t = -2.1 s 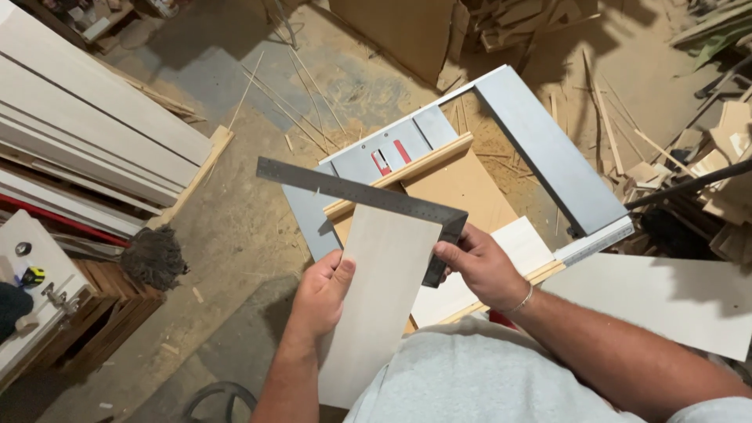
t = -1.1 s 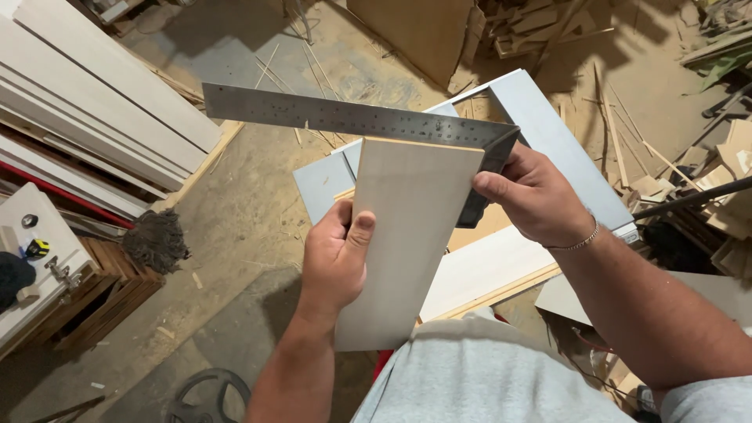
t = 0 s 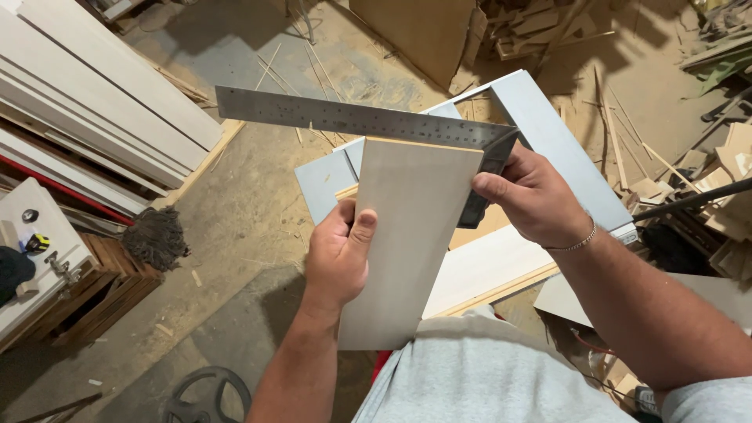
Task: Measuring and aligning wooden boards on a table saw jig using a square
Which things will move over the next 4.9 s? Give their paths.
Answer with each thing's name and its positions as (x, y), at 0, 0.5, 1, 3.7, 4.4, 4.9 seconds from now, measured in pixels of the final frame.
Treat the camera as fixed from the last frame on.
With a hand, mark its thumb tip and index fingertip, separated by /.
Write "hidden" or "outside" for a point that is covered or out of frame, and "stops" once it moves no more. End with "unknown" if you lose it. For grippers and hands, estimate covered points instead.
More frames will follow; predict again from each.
metal try square: (391, 123) (392, 127) (548, 99) (571, 160) stops
shorter white board: (402, 237) (402, 239) (352, 261) hidden hidden (414, 249)
longer white board: (489, 269) (489, 269) (489, 269) (548, 228) outside outside
left hand: (364, 214)/(375, 222) (367, 213)/(378, 221) (319, 225)/(326, 229) unknown
right hand: (471, 178)/(467, 173) (471, 178)/(464, 171) (565, 164)/(556, 167) (631, 201)/(624, 198) outside outside

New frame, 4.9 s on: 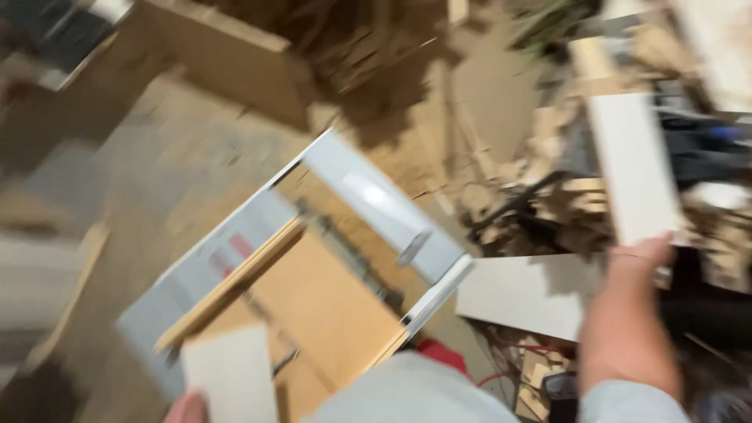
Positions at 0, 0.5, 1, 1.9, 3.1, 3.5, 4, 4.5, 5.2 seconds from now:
shorter white board: (233, 394) (151, 410) (271, 336) (360, 321) (365, 322) (364, 324) (367, 331) (376, 336) (364, 359)
metal C-clamp: (283, 360) (283, 360) (283, 360) (267, 369) (252, 387) stops
left hand: (211, 364)/(225, 369) outside/(98, 421) (266, 361)/(276, 361) (267, 396)/(237, 373) (304, 389)/(307, 381) (279, 397)/(282, 394) outside outside (327, 392)/(313, 382)

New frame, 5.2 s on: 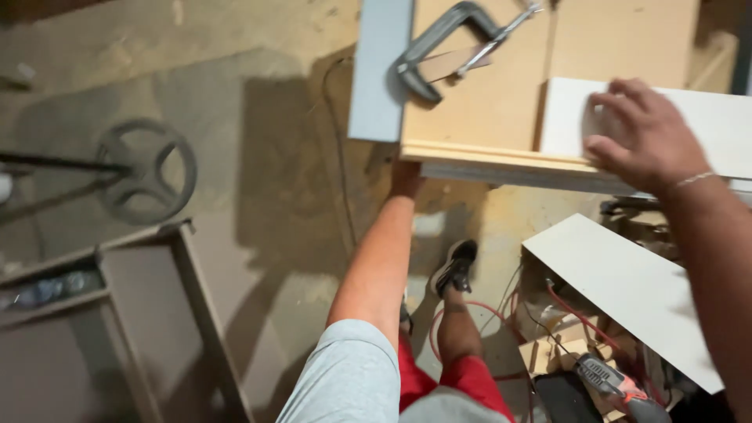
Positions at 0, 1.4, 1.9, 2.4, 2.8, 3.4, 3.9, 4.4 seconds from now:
shorter white board: (670, 132) (676, 114) (691, 120) (713, 112) (707, 109) (675, 115) (680, 111) outside
metal C-clamp: (461, 47) (461, 47) (461, 47) (472, 20) outside outside outside outside
left hand: (429, 161)/(429, 139) (436, 154)/(425, 135) (314, 127)/(308, 124) (481, 64)/outside (477, 29)/outside (480, 14)/outside (441, 42)/outside outside
right hand: (589, 143)/(596, 99) (577, 133)/(592, 88) (583, 137)/(596, 89) (603, 131)/(610, 86) (601, 127)/(609, 82) (632, 105)/(649, 75) (676, 69)/(693, 72) outside

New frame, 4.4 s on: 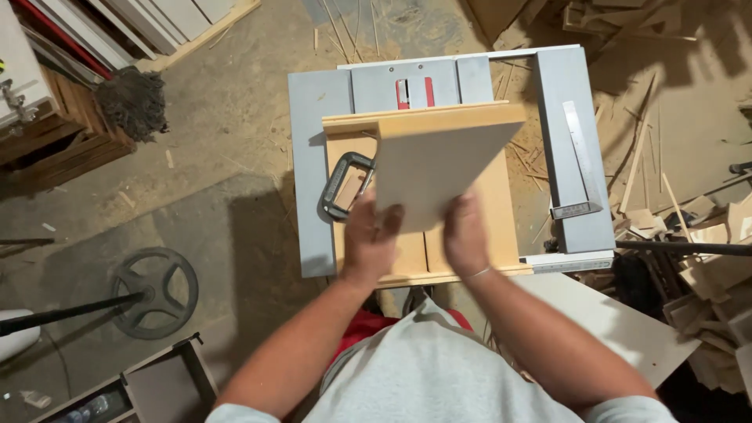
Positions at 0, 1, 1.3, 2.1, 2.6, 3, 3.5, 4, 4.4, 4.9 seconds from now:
shorter white board: (432, 170) (350, 248) (350, 252) (349, 252) (349, 250) (350, 253) (350, 251) (351, 222) (350, 211) (349, 204)
wooden crosscut sled: (423, 235) (423, 235) (423, 235) (423, 235) (423, 235) (423, 235) (418, 188) (416, 162) (416, 147) (414, 143)
left hand: (404, 208)/(386, 187) (360, 236)/(338, 231) (376, 256)/(362, 228) (296, 238)/(271, 236) (300, 238)/(269, 229) (399, 297)/(400, 234) (390, 290)/(402, 234) (389, 262)/(400, 207) (388, 250)/(399, 196) (388, 242)/(399, 188)
right hand: (473, 194)/(447, 180) (424, 257)/(431, 256) (425, 260)/(431, 262) (428, 262)/(432, 260) (428, 262)/(432, 261) (428, 263)/(432, 263) (463, 284)/(472, 269) (469, 254)/(477, 244) (473, 240)/(474, 232) (476, 233)/(473, 225)

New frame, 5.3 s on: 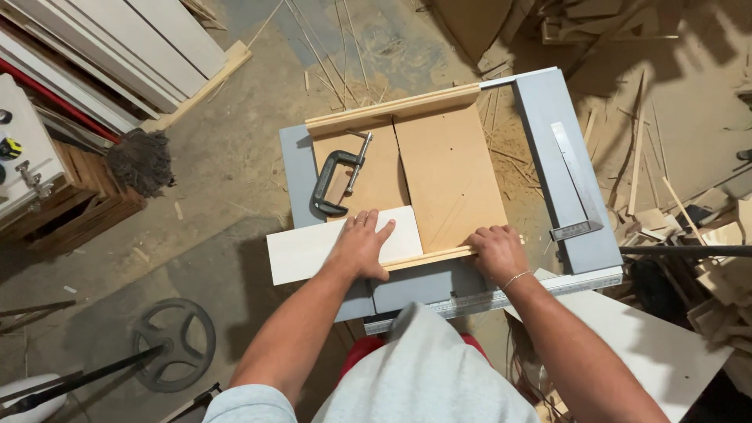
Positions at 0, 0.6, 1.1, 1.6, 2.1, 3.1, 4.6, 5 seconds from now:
shorter white board: (344, 246) (341, 240) (339, 239) (337, 236) (335, 220) (330, 195) (350, 281) (349, 282)
wooden crosscut sled: (404, 180) (402, 174) (401, 173) (400, 169) (398, 155) (393, 131) (412, 213) (413, 214)
left hand: (387, 278)/(393, 223) (384, 273)/(390, 217) (382, 270)/(388, 216) (380, 267)/(387, 213) (377, 249)/(385, 197) (373, 223)/(380, 173) (394, 316)/(399, 258) (393, 316)/(399, 259)
right hand: (478, 254)/(471, 248) (477, 248)/(468, 241) (470, 246)/(467, 239) (470, 244)/(465, 236) (470, 229)/(464, 220) (463, 205)/(456, 196) (436, 301)/(424, 284) (436, 301)/(424, 285)

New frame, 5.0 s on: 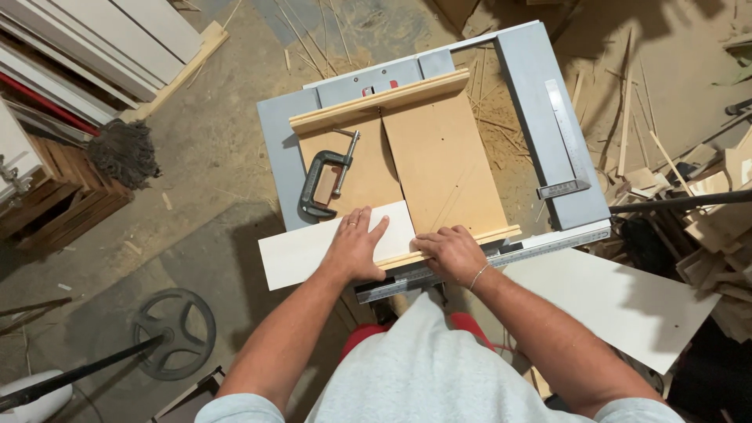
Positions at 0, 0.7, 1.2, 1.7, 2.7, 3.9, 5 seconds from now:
shorter white board: (337, 246) (337, 245) (338, 244) (337, 242) (334, 220) (329, 200) (324, 185)
wooden crosscut sled: (398, 175) (397, 175) (397, 175) (396, 172) (392, 152) (387, 129) (381, 115)
left hand: (383, 276)/(387, 219) (383, 276)/(386, 220) (382, 276)/(386, 219) (382, 274)/(386, 217) (376, 252)/(379, 197) (370, 230)/(374, 178) (366, 215)/(370, 163)
right hand: (427, 260)/(413, 246) (427, 261)/(414, 245) (428, 261)/(413, 243) (437, 259)/(436, 244) (446, 232)/(453, 220) (438, 212)/(447, 200) (436, 195)/(442, 185)

